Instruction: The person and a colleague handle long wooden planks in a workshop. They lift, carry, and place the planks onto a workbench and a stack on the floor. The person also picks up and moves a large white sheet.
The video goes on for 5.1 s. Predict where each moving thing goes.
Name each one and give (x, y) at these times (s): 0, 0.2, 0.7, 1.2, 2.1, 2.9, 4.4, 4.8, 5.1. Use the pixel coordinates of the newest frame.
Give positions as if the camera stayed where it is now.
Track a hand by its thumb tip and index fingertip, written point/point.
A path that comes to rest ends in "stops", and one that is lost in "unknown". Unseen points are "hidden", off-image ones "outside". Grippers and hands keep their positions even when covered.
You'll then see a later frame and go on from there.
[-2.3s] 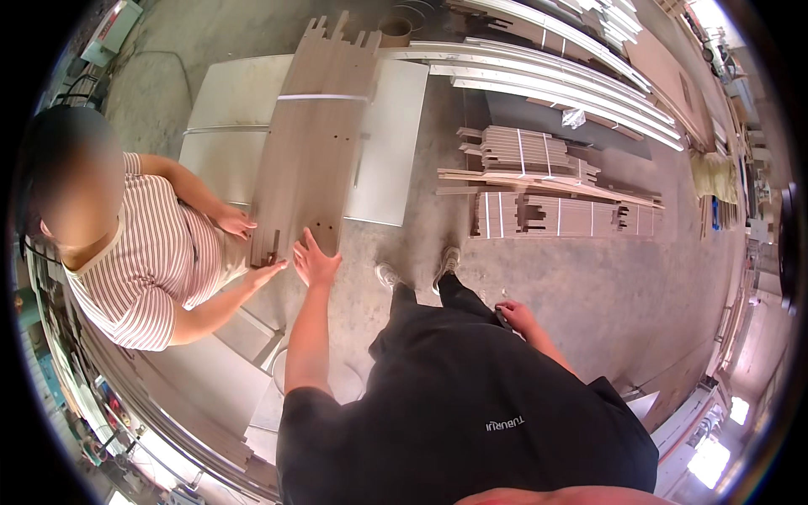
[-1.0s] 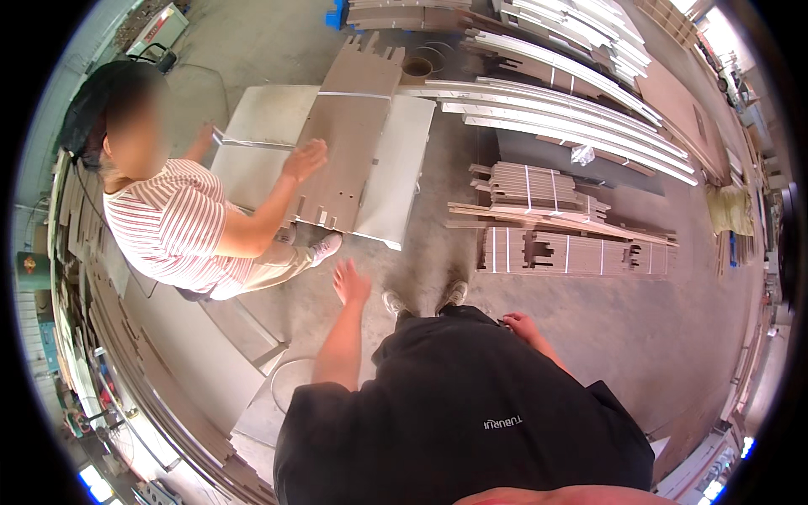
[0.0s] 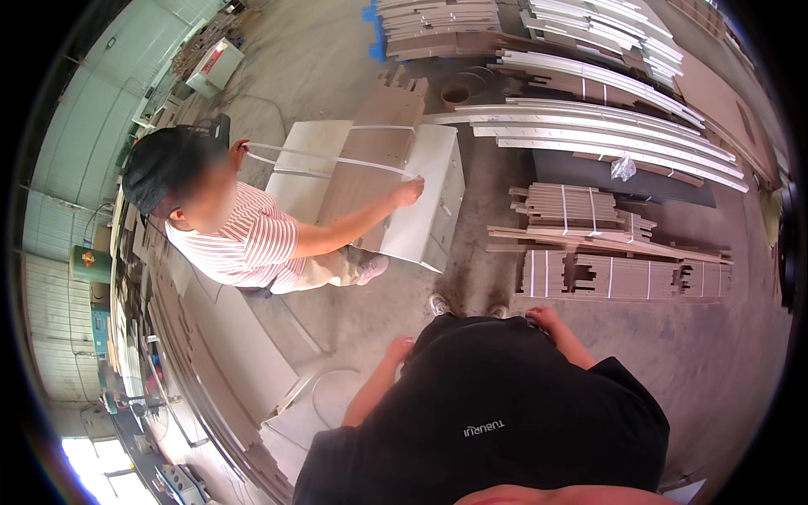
wide strapped bundle of notched brown planks: (374, 157) (374, 157) (374, 157) (374, 157) (368, 150) (372, 151) (523, 332) (609, 386) (672, 375)
left hand: (414, 343)/(414, 343) (409, 337)/(407, 339) (404, 308)/(404, 310) (386, 282)/(382, 276) (385, 248)/(357, 243) (385, 247)/(359, 243) (382, 386)/(387, 358) (506, 396)/(507, 372) (602, 378)/(601, 352)
right hand: (529, 313)/(528, 313) (535, 321)/(534, 320) (522, 313)/(521, 312) (520, 312)/(522, 311) (482, 229)/(485, 234) (418, 105)/(421, 111) (600, 344)/(596, 346) (634, 407)/(626, 412) (687, 397)/(678, 402)

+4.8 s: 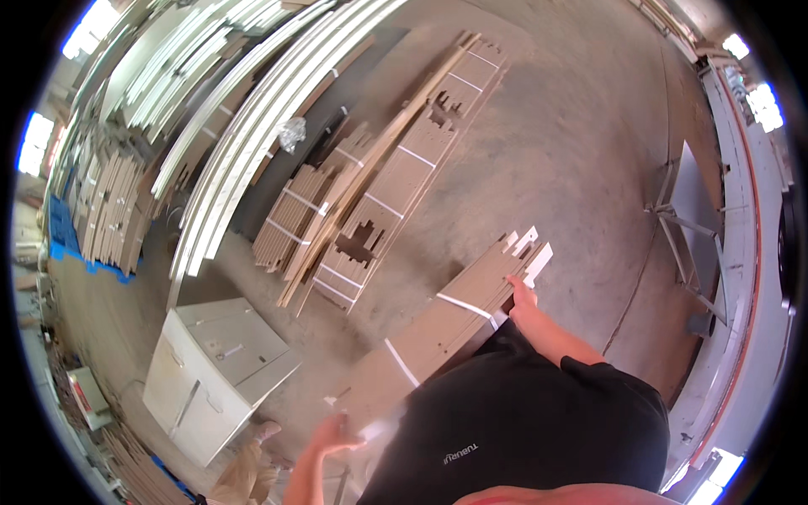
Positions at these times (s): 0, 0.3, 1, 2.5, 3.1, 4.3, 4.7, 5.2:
wide strapped bundle of notched brown planks: (432, 335) (483, 237) (490, 86) (401, 76) stops
left hand: (363, 443)/(351, 423) (402, 354)/(383, 330) (454, 132)/(438, 134) (506, 140)/(506, 147) (560, 182)/(558, 184) (549, 319)/(544, 319) (513, 392)/(509, 391) (452, 480)/(451, 477)
right hand: (506, 281)/(510, 285) (549, 197)/(549, 206) (532, 74)/(534, 83) (528, 78)/(532, 88) (508, 79)/(513, 81) (455, 245)/(446, 244) (359, 391)/(365, 385) (383, 401)/(381, 394)

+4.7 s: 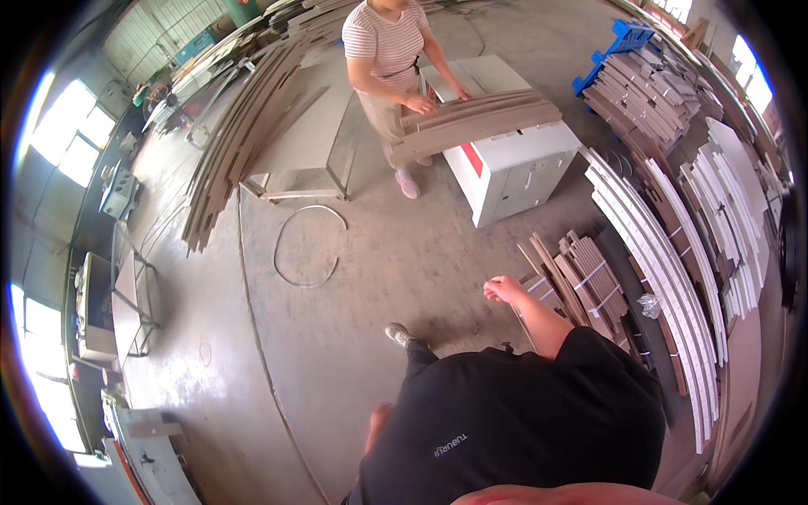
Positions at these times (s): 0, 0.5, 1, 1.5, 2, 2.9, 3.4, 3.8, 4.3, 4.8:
narrow strapped bundle of slotted brown planks: (480, 121) (480, 121) (480, 121) (480, 121) (480, 121) (480, 121) (480, 121) (480, 121) (487, 120) (494, 109)
left hand: (385, 406)/(387, 403) (315, 300)/(317, 300) (310, 250)/(313, 253) (299, 243)/(301, 245) (307, 241)/(308, 245) (349, 249)/(348, 251) (379, 219)/(381, 221) (417, 152)/(418, 153) (447, 129)/(443, 125) (445, 132)/(446, 124)
right hand: (485, 286)/(485, 293) (456, 297)/(461, 299) (379, 183)/(381, 189) (402, 235)/(409, 236) (384, 226)/(387, 232) (459, 301)/(456, 303) (457, 306)/(459, 306) (473, 296)/(471, 298) (490, 208)/(489, 214) (488, 252)/(485, 258)

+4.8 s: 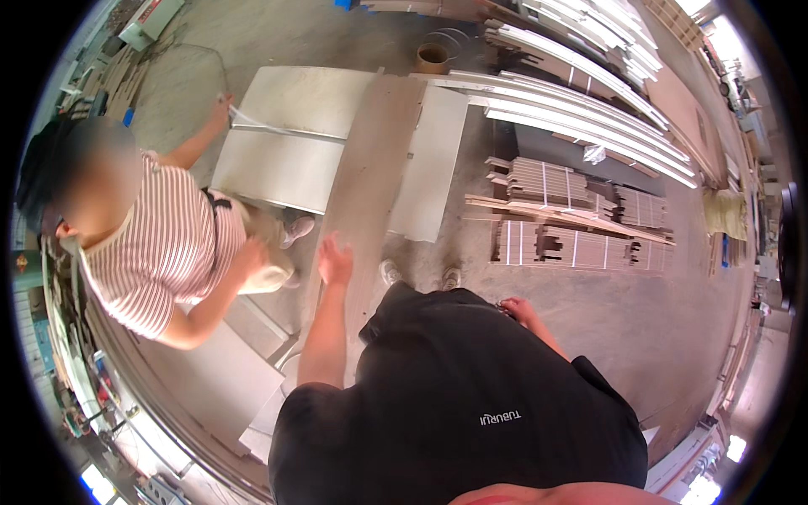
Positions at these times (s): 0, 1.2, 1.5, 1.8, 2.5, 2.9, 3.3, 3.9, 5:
narrow strapped bundle of slotted brown planks: (374, 170) (362, 194) (367, 179) (373, 179) (366, 196) (365, 200) (360, 207) (365, 194) (381, 140)
left hand: (348, 247)/(334, 235) (331, 297)/(305, 275) (331, 291)/(306, 265) (330, 291)/(308, 265) (326, 292)/(305, 280) (309, 296)/(312, 298) (314, 294)/(310, 296) (317, 291)/(315, 290) (354, 221)/(326, 201)
right hand: (502, 303)/(500, 304) (493, 318)/(493, 317) (491, 330)/(492, 328) (491, 323)/(492, 321) (450, 300)/(451, 298) (399, 299)/(403, 299) (360, 302)/(363, 296) (356, 296)/(352, 290) (374, 264)/(372, 268)

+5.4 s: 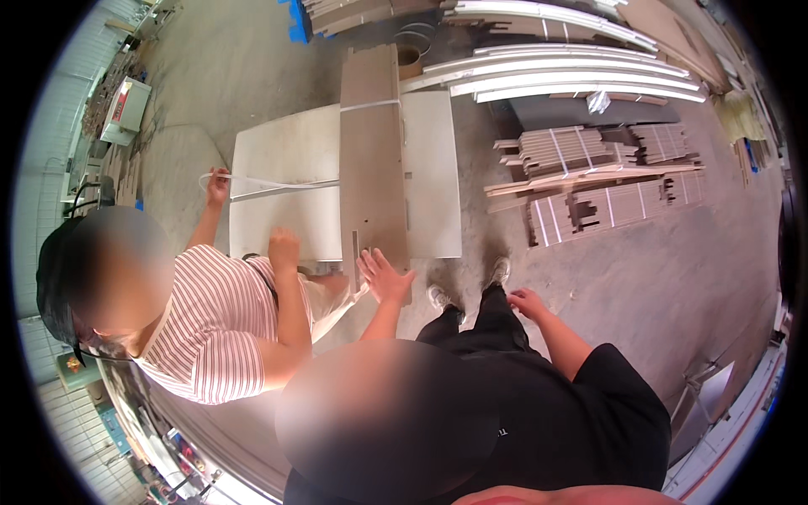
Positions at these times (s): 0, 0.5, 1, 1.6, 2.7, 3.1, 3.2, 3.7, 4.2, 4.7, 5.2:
narrow strapped bundle of slotted brown planks: (372, 158) (378, 141) (366, 147) (365, 145) (391, 145) (383, 149) (383, 153) (378, 160) (374, 166) (366, 164) (506, 219)
left hand: (413, 273)/(376, 248) (409, 279)/(392, 247) (404, 278)/(370, 259) (404, 276)/(366, 259) (418, 276)/(373, 258) (415, 274)/(370, 260) (414, 275)/(369, 262) (413, 276)/(369, 263) (410, 279)/(367, 263) (414, 273)/(366, 249) (509, 372)/(487, 341)
right hand: (508, 298)/(510, 296) (542, 331)/(541, 327) (546, 311)/(545, 309) (550, 310)/(547, 305) (555, 300)/(554, 301) (542, 270)/(542, 272) (538, 261)/(537, 263) (523, 238)/(520, 236) (471, 188)/(476, 193) (389, 135)/(387, 146) (557, 244)/(547, 240)

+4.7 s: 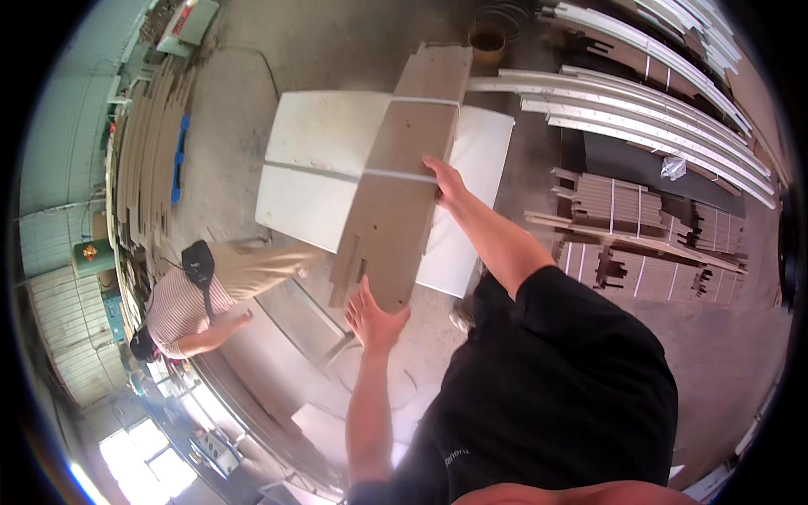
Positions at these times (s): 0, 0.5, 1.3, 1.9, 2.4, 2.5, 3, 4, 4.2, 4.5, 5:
narrow strapped bundle of slotted brown planks: (407, 158) (527, 263) (622, 373) (679, 335) (710, 254) (713, 242) (712, 229) (712, 229) (712, 229) hidden hidden
left hand: (403, 314)/(365, 282) (455, 420)/(443, 394) (614, 438)/(627, 416) (700, 378)/(708, 355) (735, 290)/(740, 274) (734, 276)/(739, 262) (703, 314)/(702, 310) (619, 417)/(617, 415) (614, 421)/(612, 419) (610, 419)/(609, 413) (544, 433)/(542, 429)
right hand: (428, 157)/(424, 163) (551, 332)/(546, 322) (640, 401)/(634, 400) (702, 353)/(696, 350) (738, 277)/(734, 272) (738, 276)/(734, 270) (717, 353)/(710, 353) (701, 342)/(698, 340) (687, 343)/(685, 342) (646, 338)/(645, 336) (593, 351)/(591, 348)

